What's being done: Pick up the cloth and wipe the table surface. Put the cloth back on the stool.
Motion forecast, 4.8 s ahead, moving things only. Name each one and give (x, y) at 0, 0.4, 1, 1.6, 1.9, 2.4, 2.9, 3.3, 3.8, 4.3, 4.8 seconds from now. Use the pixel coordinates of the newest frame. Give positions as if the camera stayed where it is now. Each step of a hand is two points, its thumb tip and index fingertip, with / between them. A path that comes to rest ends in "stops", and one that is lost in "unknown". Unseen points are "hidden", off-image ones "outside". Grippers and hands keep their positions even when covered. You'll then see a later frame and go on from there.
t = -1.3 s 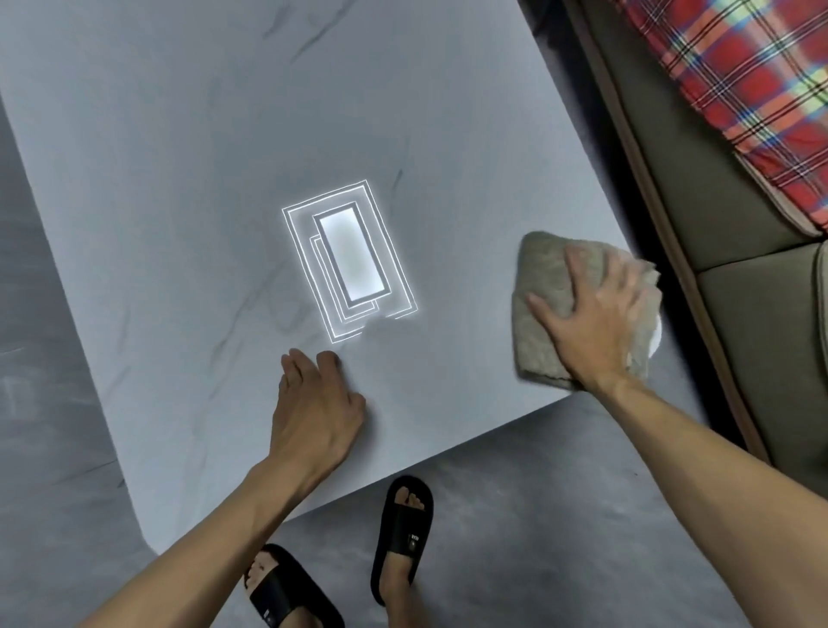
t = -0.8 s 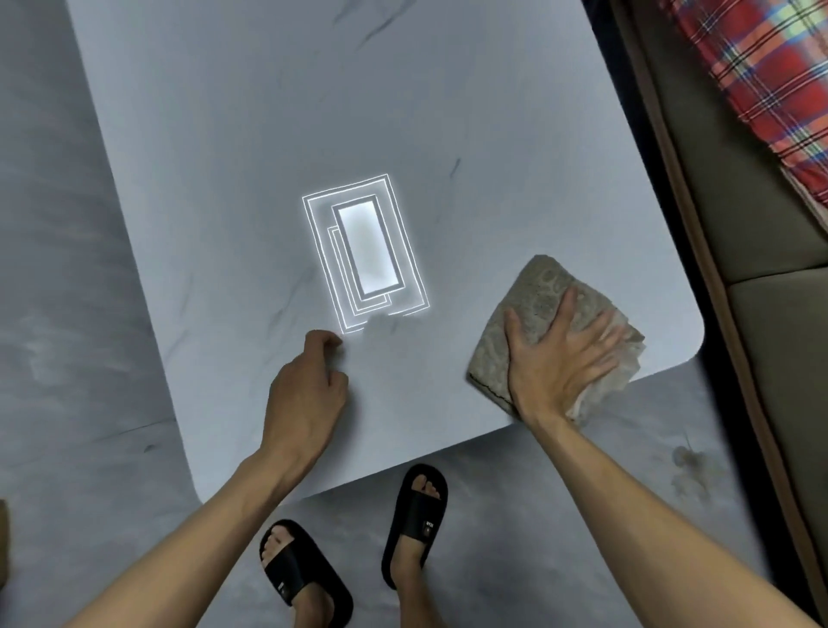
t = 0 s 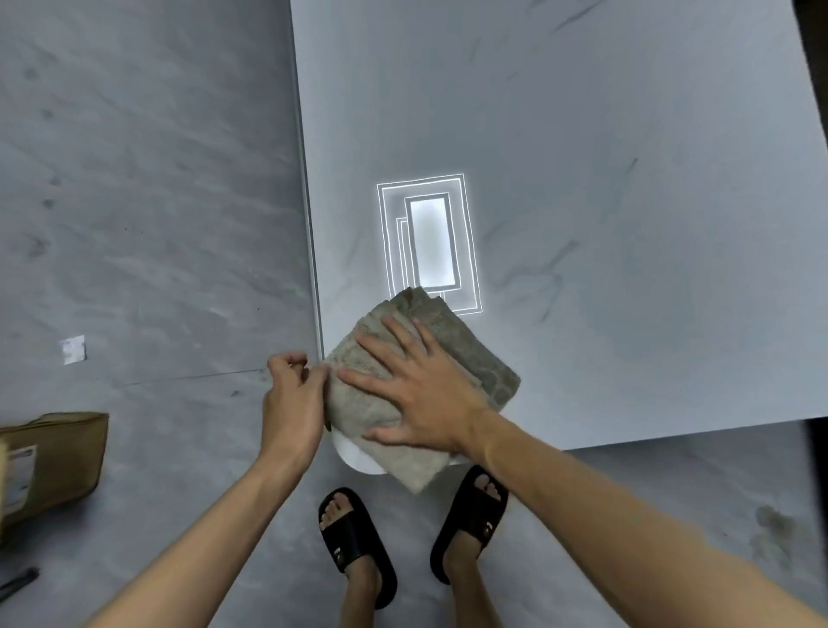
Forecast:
folded grey-beige cloth: (419, 386) (478, 287) (605, 280) (701, 362) (753, 355) (600, 371) (369, 431) (187, 509) outside outside outside
left hand: (320, 359)/(305, 352) (344, 318)/(326, 315) (508, 331)/(489, 306) (558, 356)/(539, 334) (550, 360)/(538, 334) (425, 371)/(416, 340) (312, 451)/(315, 449) (171, 524)/(158, 515) outside outside outside
right hand: (367, 425)/(345, 360) (416, 260)/(465, 225) (580, 284)/(580, 242) (675, 358)/(698, 321) (757, 350)/(766, 313) (583, 374)/(614, 347) (338, 444)/(354, 394) (251, 479)/(243, 424) outside outside outside

